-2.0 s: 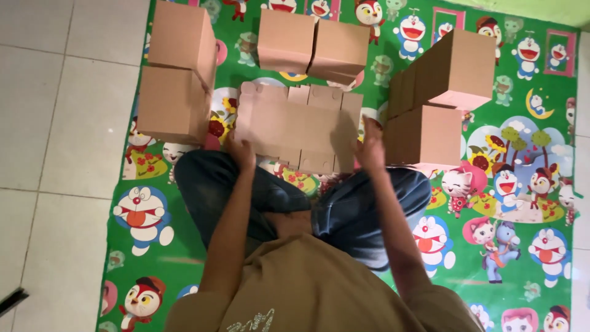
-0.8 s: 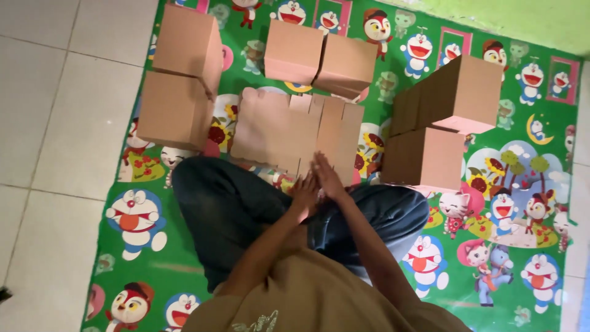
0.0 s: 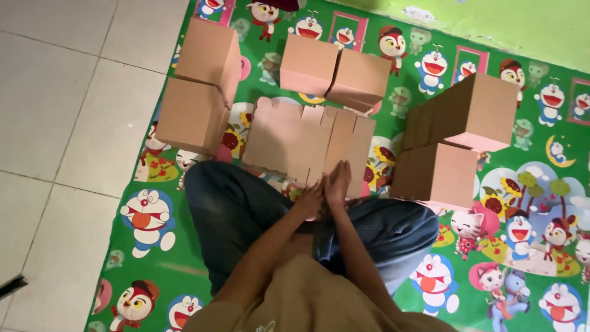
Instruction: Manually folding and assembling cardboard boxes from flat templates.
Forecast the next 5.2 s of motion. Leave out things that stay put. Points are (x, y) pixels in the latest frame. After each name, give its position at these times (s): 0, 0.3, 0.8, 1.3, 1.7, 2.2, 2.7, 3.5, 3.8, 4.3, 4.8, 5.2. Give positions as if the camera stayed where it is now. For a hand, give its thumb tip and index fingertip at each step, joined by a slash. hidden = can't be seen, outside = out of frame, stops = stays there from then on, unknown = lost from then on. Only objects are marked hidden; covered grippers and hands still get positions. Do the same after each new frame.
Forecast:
flat cardboard box template: (304, 146) (307, 148) (317, 154) (322, 150) (329, 150) (331, 147) (302, 148) (306, 153) stops
left hand: (314, 209)/(324, 193) (329, 213)/(335, 189) (293, 160)/(289, 148) (294, 164)/(291, 146) (300, 180)/(298, 155) (308, 173)/(295, 145) (336, 181)/(335, 181) (276, 163)/(270, 152) (269, 160)/(252, 146) (272, 160)/(273, 150) (269, 168)/(279, 136) (284, 156)/(286, 127)
right hand: (325, 173)/(341, 159) (329, 167)/(344, 158) (293, 163)/(308, 136) (296, 179)/(300, 157) (303, 158)/(304, 140) (312, 156)/(317, 136) (342, 156)/(348, 156) (336, 182)/(346, 158) stops

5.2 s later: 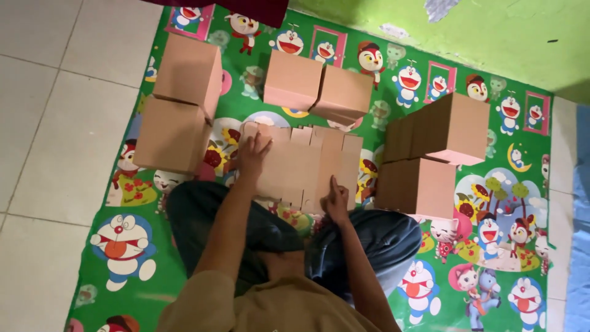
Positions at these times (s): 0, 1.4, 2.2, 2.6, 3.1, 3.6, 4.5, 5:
flat cardboard box template: (293, 167) (320, 162) (310, 168) (312, 174) (322, 161) (324, 165) (309, 158) (313, 157)
left hand: (270, 171)/(271, 141) (322, 188)/(322, 169) (297, 188)/(301, 159) (288, 189)/(302, 168) (303, 205)/(299, 172) (301, 194)/(295, 173) (294, 186)/(291, 184) (291, 185)/(277, 176)
right hand: (325, 197)/(334, 175) (323, 194)/(334, 173) (305, 158)/(304, 140) (295, 158)/(298, 145) (329, 205)/(337, 190) (339, 195)/(354, 183) (359, 191)/(368, 187) (356, 191)/(354, 182)

